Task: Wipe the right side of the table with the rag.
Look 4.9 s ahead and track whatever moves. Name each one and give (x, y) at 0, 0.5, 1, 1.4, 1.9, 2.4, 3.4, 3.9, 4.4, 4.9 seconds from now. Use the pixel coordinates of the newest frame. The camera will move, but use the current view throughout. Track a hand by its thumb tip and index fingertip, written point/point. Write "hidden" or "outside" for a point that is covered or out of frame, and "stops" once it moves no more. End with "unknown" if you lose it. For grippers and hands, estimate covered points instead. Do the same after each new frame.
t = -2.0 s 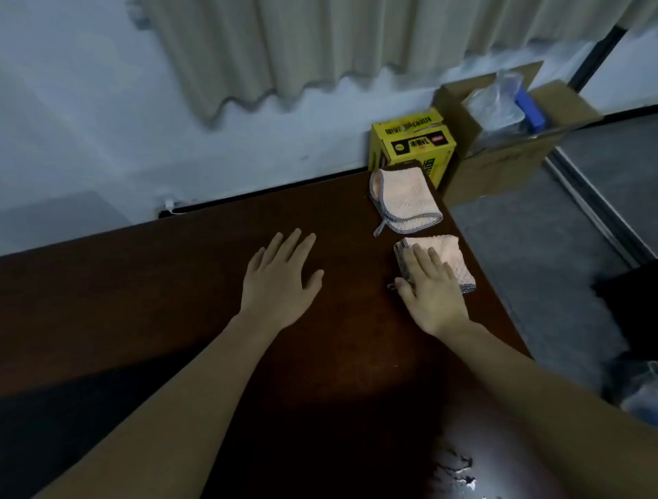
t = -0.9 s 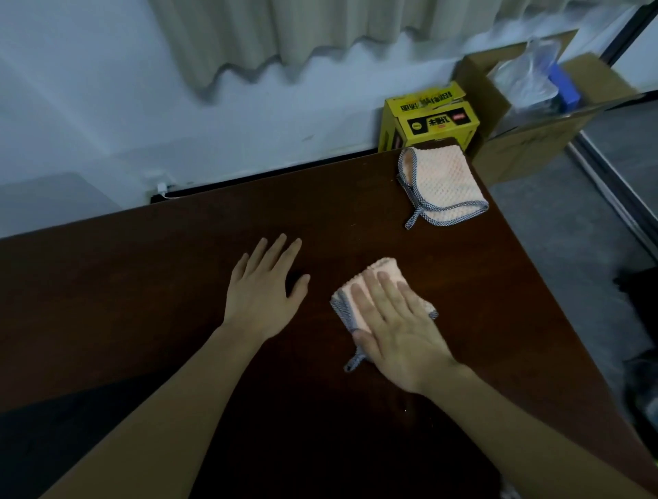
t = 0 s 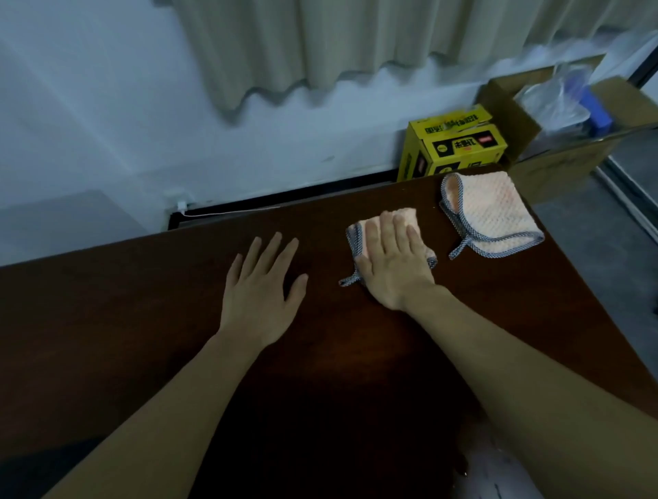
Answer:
folded pink rag with blue-gray trim: (390, 245) (398, 215) (388, 216) (387, 233) (356, 265) (354, 264) (316, 271) (299, 250) (266, 229) (226, 262)
left hand: (303, 272)/(292, 234) (302, 261)/(291, 227) (296, 266)/(285, 233) (279, 274)/(269, 241) (270, 281)/(260, 247) (343, 264)/(333, 225) (346, 279)/(336, 239) (329, 257)/(319, 219) (294, 232)/(284, 199) (255, 265)/(250, 227)
right hand: (360, 251)/(375, 217) (367, 217)/(381, 188) (354, 220)/(369, 191) (363, 242)/(370, 208) (334, 276)/(332, 238) (397, 253)/(399, 223) (374, 240)/(374, 211) (372, 242)/(373, 213) (369, 241)/(373, 213) (298, 256)/(301, 226)

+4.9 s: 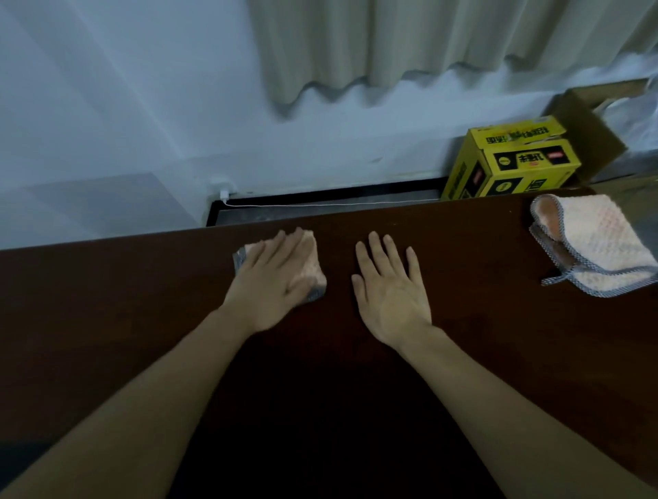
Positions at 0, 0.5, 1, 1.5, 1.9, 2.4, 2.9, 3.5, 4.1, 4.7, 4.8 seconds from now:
folded pink rag with blue-gray trim: (281, 269) (293, 348) (269, 261) (247, 255) (247, 309) (210, 246) (239, 387) (209, 355) (143, 299) (141, 260) (138, 266)
left hand: (312, 276)/(307, 233) (325, 374)/(335, 318) (300, 268)/(289, 229) (275, 262)/(271, 224) (278, 318)/(273, 272) (238, 245)/(227, 214) (259, 414)/(278, 356) (240, 370)/(246, 316) (175, 301)/(169, 262) (168, 257)/(163, 225) (166, 267)/(159, 234)
right hand: (357, 271)/(362, 237) (357, 269)/(362, 238) (356, 271)/(360, 238) (357, 273)/(362, 239) (355, 272)/(360, 239) (355, 273)/(362, 238) (355, 273)/(363, 239) (340, 273)/(350, 239) (208, 302)/(220, 263) stops

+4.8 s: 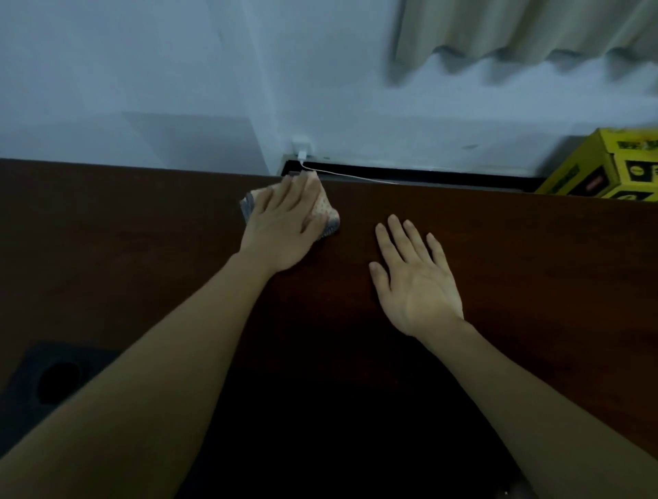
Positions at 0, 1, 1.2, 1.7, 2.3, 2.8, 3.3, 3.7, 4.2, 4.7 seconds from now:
folded pink rag with blue-gray trim: (291, 209) (293, 294) (289, 345) (233, 214) (192, 217) (192, 314) (184, 224) (170, 289) (180, 200) (149, 245)
left hand: (322, 216)/(313, 179) (323, 312)/(320, 257) (311, 366)/(323, 308) (262, 219)/(252, 186) (221, 224)/(217, 189) (218, 333)/(230, 279) (216, 229)/(207, 192) (202, 301)/(201, 250) (206, 207)/(201, 173) (171, 255)/(184, 214)
right hand: (375, 257)/(384, 220) (372, 258)/(382, 220) (373, 258)/(383, 221) (372, 257)/(382, 219) (373, 258)/(383, 221) (372, 259)/(383, 221) (360, 250)/(378, 220) (232, 249)/(244, 213) (229, 247)/(244, 211) (227, 246)/(245, 210)

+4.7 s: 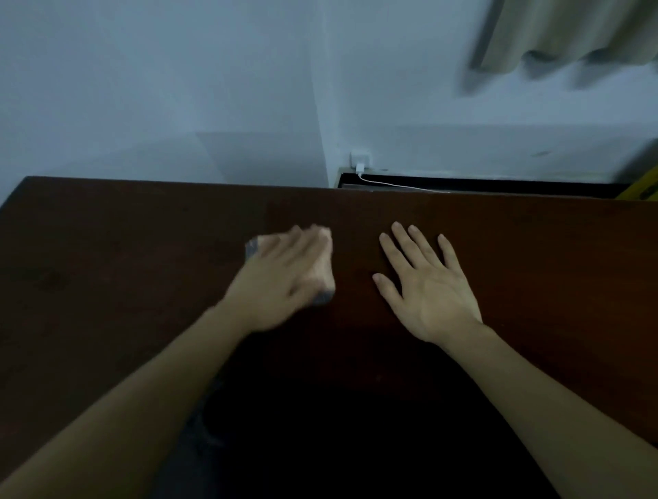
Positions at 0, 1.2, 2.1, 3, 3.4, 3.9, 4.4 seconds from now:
folded pink rag with blue-gray trim: (291, 265) (223, 215) (203, 290) (183, 281) (171, 214) (145, 292) (140, 247)
left hand: (318, 277)/(321, 233) (250, 216)/(239, 187) (233, 299)/(234, 253) (207, 292)/(221, 251) (195, 215)/(190, 188) (170, 300)/(179, 256) (166, 250)/(164, 215)
right hand: (378, 267)/(387, 227) (375, 274)/(385, 231) (263, 259)/(274, 223) (261, 259)/(274, 222) stops

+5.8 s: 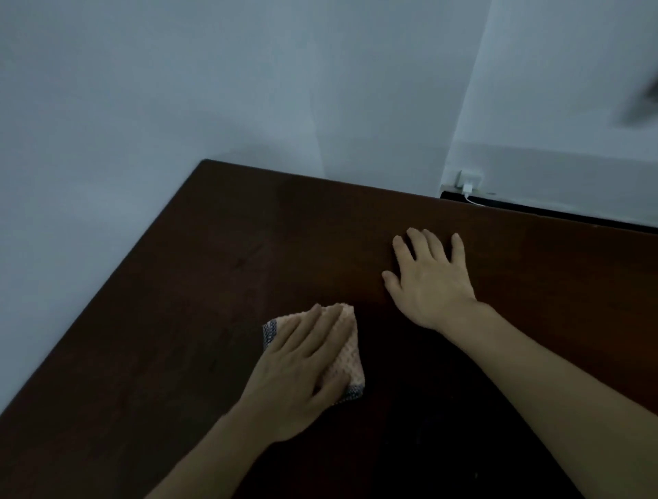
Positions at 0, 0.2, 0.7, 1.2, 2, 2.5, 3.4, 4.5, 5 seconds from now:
folded pink rag with blue-gray trim: (315, 353) (289, 273) (271, 192) (271, 249) (255, 248) (230, 187) (205, 192) (188, 223) (194, 229)
left hand: (343, 370)/(346, 316) (317, 278)/(312, 238) (294, 194)/(287, 168) (295, 256)/(300, 220) (275, 257)/(285, 223) (251, 184)/(242, 166) (227, 187)/(220, 172) (215, 229)/(209, 199) unknown
right hand: (384, 266)/(394, 232) (360, 260)/(360, 225) (344, 243)/(349, 209) (344, 243)/(348, 208) (342, 243)/(347, 209) (343, 243)/(347, 208) (311, 227)/(321, 192) (307, 230)/(318, 199) (312, 231)/(321, 200)

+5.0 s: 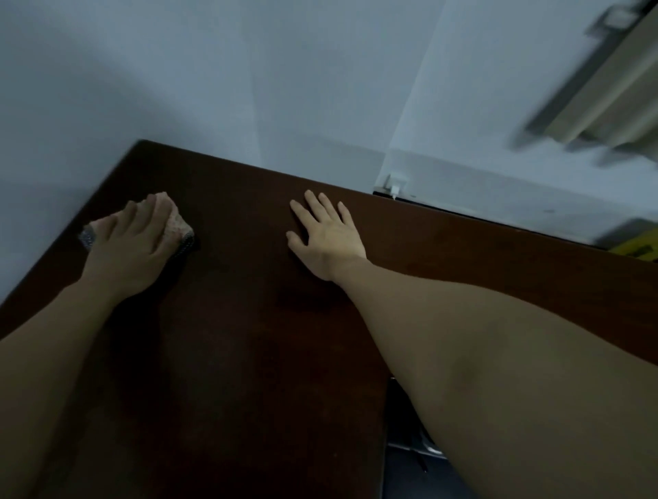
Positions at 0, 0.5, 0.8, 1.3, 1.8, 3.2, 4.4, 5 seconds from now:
folded pink rag with blue-gray trim: (135, 226) (138, 231) (143, 250) (126, 212) (143, 311) (206, 367) (106, 269) (163, 419)
right hand: (290, 231)/(295, 200) (291, 230)/(295, 200) (291, 229)/(295, 198) (290, 230)/(296, 198) (289, 230)/(294, 198) (274, 258)/(272, 228) stops

